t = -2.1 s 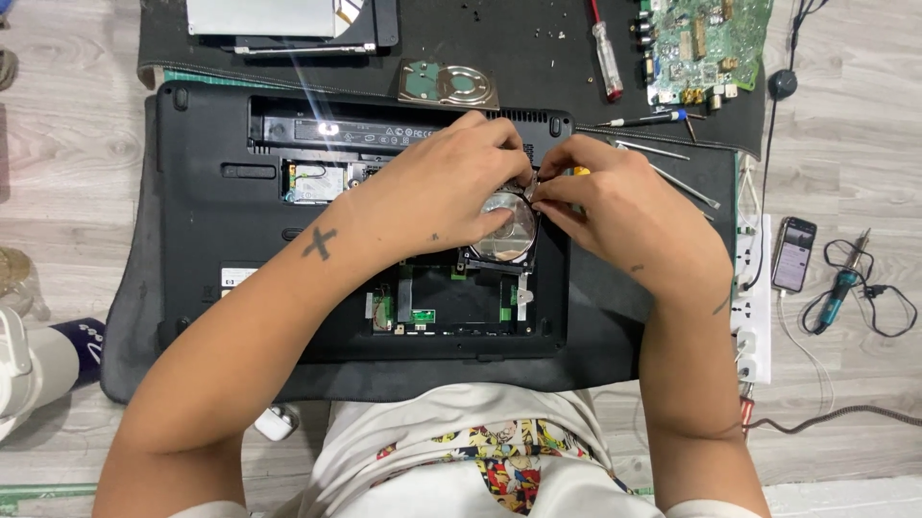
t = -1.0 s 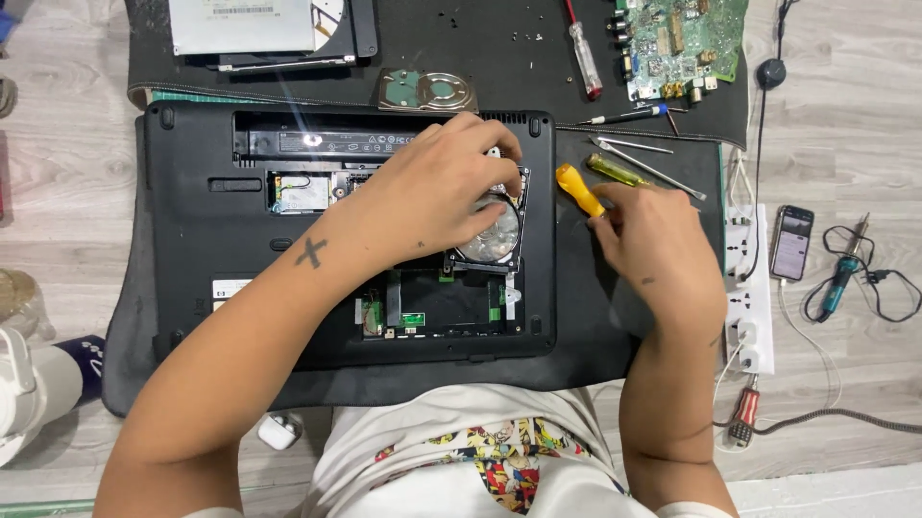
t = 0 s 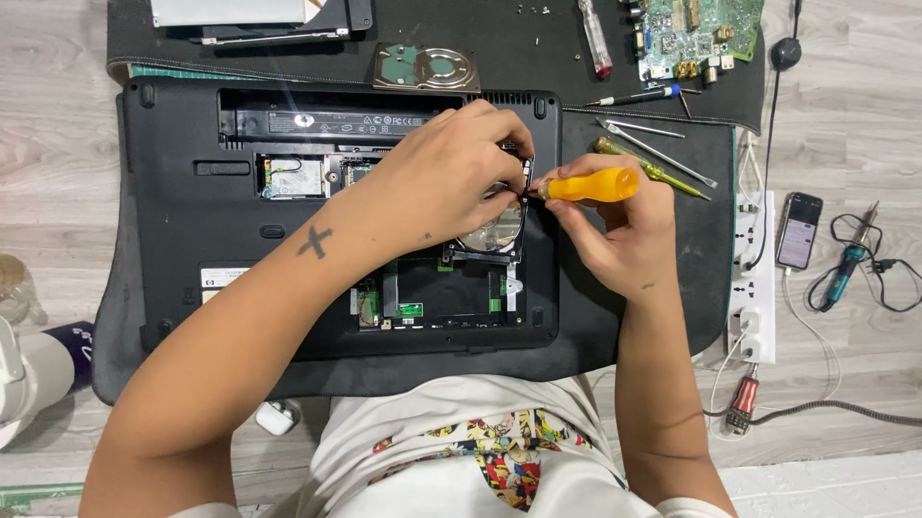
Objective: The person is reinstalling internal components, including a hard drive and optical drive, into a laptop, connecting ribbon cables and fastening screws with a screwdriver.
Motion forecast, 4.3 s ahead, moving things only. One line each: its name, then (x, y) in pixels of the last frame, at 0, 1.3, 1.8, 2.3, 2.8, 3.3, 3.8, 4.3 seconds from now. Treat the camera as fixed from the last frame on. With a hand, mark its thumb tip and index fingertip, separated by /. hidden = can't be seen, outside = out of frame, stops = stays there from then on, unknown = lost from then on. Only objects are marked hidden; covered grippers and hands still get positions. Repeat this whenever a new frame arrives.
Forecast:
yellow-handled screwdriver: (583, 187) (549, 171) stops
left hand: (515, 197)/(512, 195) (525, 191)/(509, 181) (509, 201)/(509, 190) (509, 195)/(511, 183) (501, 182)/(509, 176) (502, 179)/(506, 175) (507, 190)/(504, 178) (510, 188)/(502, 174)
right hand: (553, 198)/(571, 181) (531, 171)/(538, 128) (549, 176)/(549, 123) (561, 165)/(556, 132) (553, 180)/(561, 140) (556, 171)/(549, 145) (533, 174)/(543, 152) (541, 177)/(547, 147)

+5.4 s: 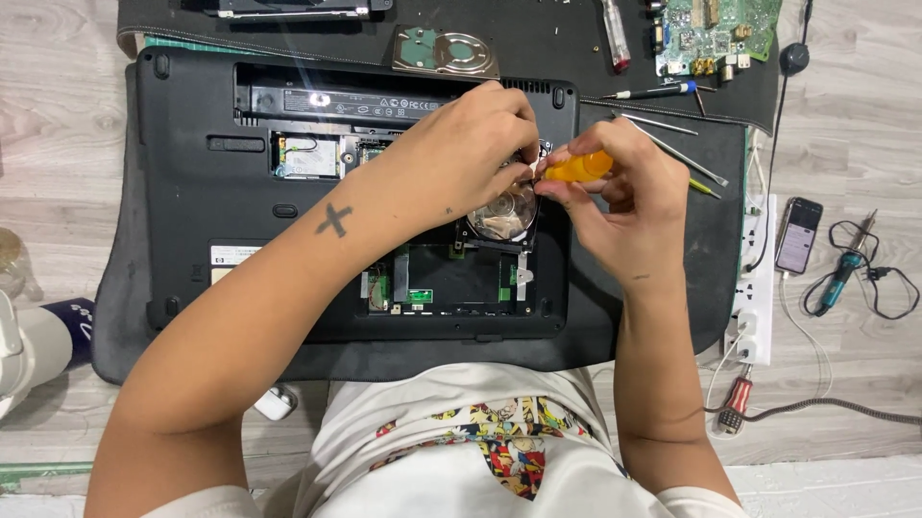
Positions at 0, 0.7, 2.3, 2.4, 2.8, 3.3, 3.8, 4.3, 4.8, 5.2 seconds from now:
yellow-handled screwdriver: (572, 170) (641, 120) hidden hidden hidden hidden hidden (645, 204) stops
silver and green hard drive cover: (447, 52) (447, 52) (447, 52) (447, 52) (447, 52) (448, 57) (453, 37) (568, 145) (666, 55) (679, 18)
left hand: (526, 170)/(521, 164) (518, 183)/(515, 188) unknown
right hand: (537, 181)/(579, 150) (619, 133)/(634, 79) (546, 179)/(537, 166) (545, 181)/(535, 167) (545, 182)/(534, 168) (549, 178)/(537, 169) (551, 177)/(537, 168) (591, 160)/(573, 123) (681, 107)/(682, 53) (678, 73)/(694, 13)

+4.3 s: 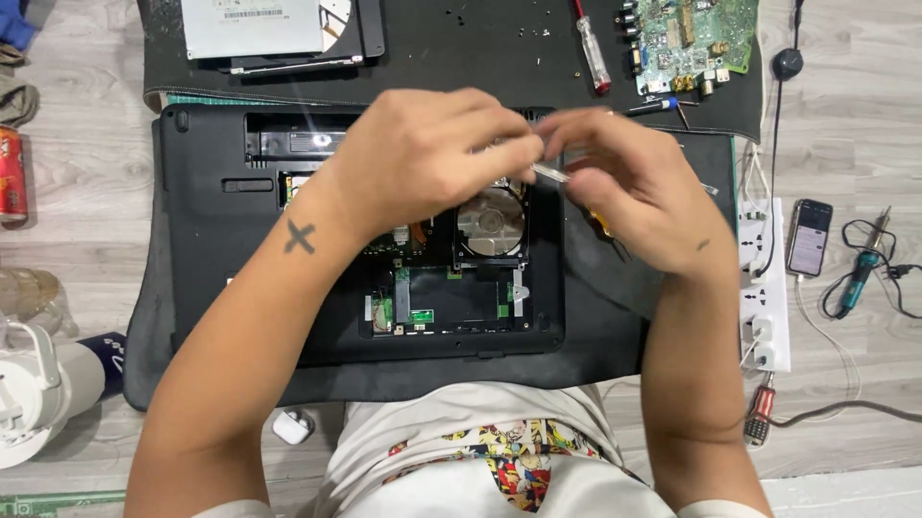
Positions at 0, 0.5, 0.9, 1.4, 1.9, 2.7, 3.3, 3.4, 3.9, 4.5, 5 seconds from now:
silver and green hard drive cover: (539, 168) (624, 81) (635, 47) (616, 50) (585, 91) (571, 113) (571, 114) (573, 112) (583, 97) (548, 134) (521, 138)
open hard drive with exposed platter: (491, 214) (491, 214) (496, 214) (500, 218) (502, 220) (502, 220) (502, 221) (502, 222) (493, 206) (494, 189) (484, 191)
left hand: (521, 135)/(516, 150) (499, 146)/(479, 137) (496, 280)/(458, 196) (478, 274)/(474, 195) (474, 268)/(465, 204) (475, 270)/(473, 210) (473, 273)/(489, 191) (473, 270)/(509, 176) (487, 260)/(513, 145) (492, 251)/(491, 106) (452, 231)/(481, 84)
right hand: (560, 181)/(545, 147) (643, 127)/(641, 77) (640, 95)/(649, 41) (617, 106)/(629, 49) (584, 143)/(588, 71) (572, 162)/(561, 89) (568, 167)/(558, 93) (570, 163)/(562, 89) (580, 148)/(581, 73) (547, 187)/(544, 96) (523, 198)/(527, 95)

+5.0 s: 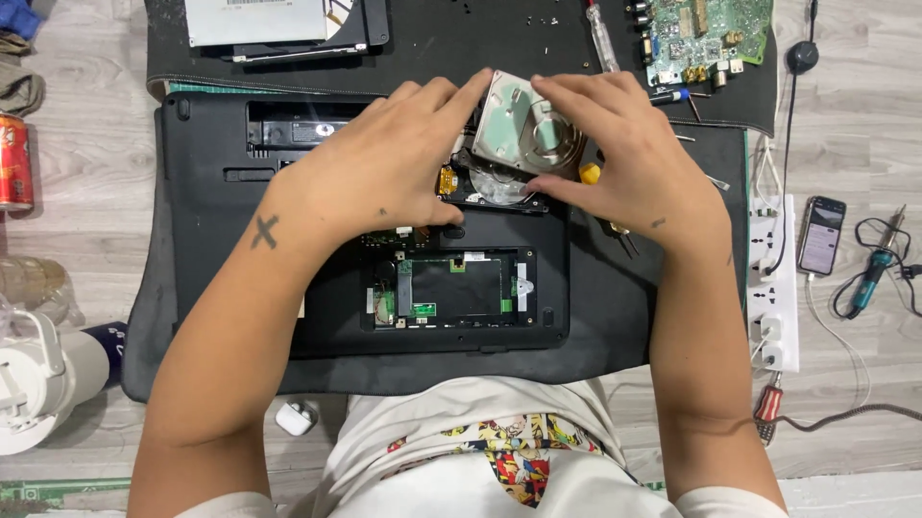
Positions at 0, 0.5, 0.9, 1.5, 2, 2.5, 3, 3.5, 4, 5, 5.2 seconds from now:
silver and green hard drive cover: (529, 127) (492, 164) (493, 167) stops
left hand: (456, 222)/(487, 70) (443, 212)/(448, 129) (441, 212)/(443, 135) (440, 213)/(438, 144) (438, 218)/(438, 143) (445, 186)/(443, 139) (467, 131)/(459, 119) unknown
right hand: (529, 189)/(535, 82) (500, 212)/(486, 160) (499, 218)/(484, 164) (499, 217)/(489, 161) (500, 222)/(490, 167) (500, 213)/(491, 166) (633, 137)/(632, 124) (623, 127)/(622, 104) (615, 110)/(607, 94) (594, 108)/(588, 96) (595, 107)/(589, 96)

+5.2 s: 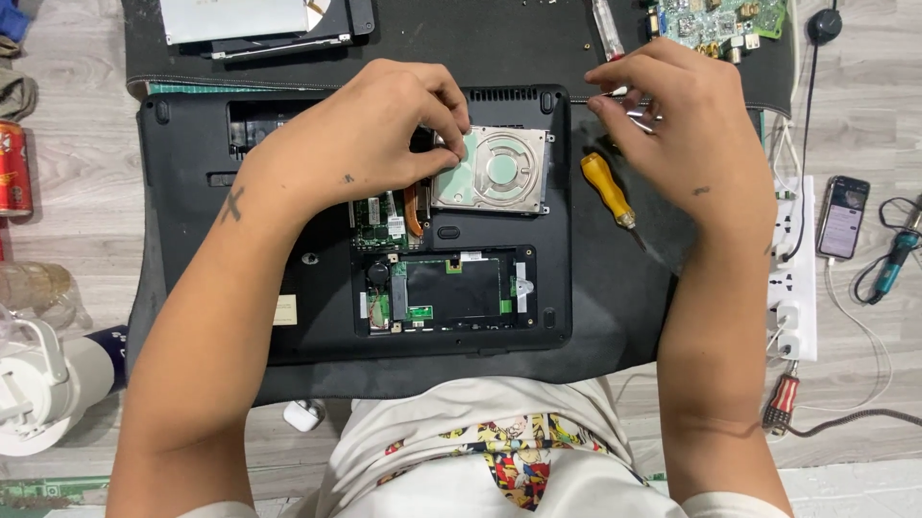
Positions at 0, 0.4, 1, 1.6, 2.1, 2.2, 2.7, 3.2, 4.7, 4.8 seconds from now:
silver and green hard drive cover: (488, 170) (488, 170) (488, 170) (488, 170) (488, 170) (488, 170) (488, 170) (486, 172) (519, 131) (521, 112)
left hand: (452, 155)/(455, 164) (450, 155)/(457, 166) (442, 158)/(461, 162) (447, 155)/(453, 162) (452, 154)/(461, 159) (452, 153)/(462, 159) (429, 150)/(456, 129) (428, 227)/(436, 137) (478, 108)/(486, 98) (479, 84)/(492, 75)
right hand: (598, 97)/(591, 85) (603, 98)/(594, 86) (607, 98)/(599, 85) (622, 165)/(634, 166) (601, 206)/(626, 184) (604, 204)/(629, 185) (601, 180)/(631, 178) (526, 175)/(543, 145) (548, 153)/(550, 90) (539, 193)/(543, 82)

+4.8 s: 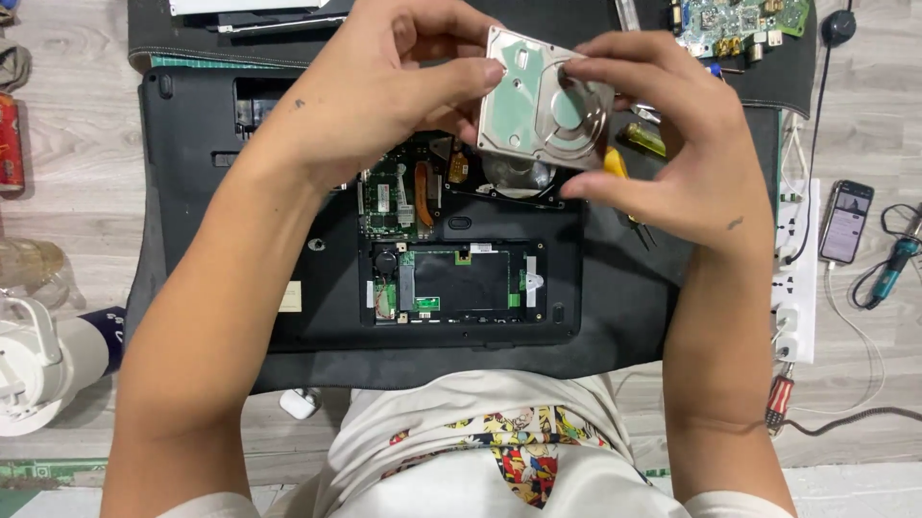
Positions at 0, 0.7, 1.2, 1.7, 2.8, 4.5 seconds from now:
yellow-handled screwdriver: (621, 178) (621, 178) (621, 178) (621, 178) (495, 90) (481, 88)
silver and green hard drive cover: (546, 101) (598, 78) (617, 69) (530, 52) (416, 47) (416, 47)
left hand: (505, 69)/(517, 60) (471, 134)/(471, 138) (482, 128)/(484, 124) (484, 51)/(471, 43) (461, 25)/(442, 39) (503, 102)/(499, 73)
right hand: (560, 186)/(570, 70) (606, 134)/(629, 71) (634, 128)/(640, 69) (616, 150)/(646, 99) (485, 122)/(505, 75) (509, 119)/(487, 96)

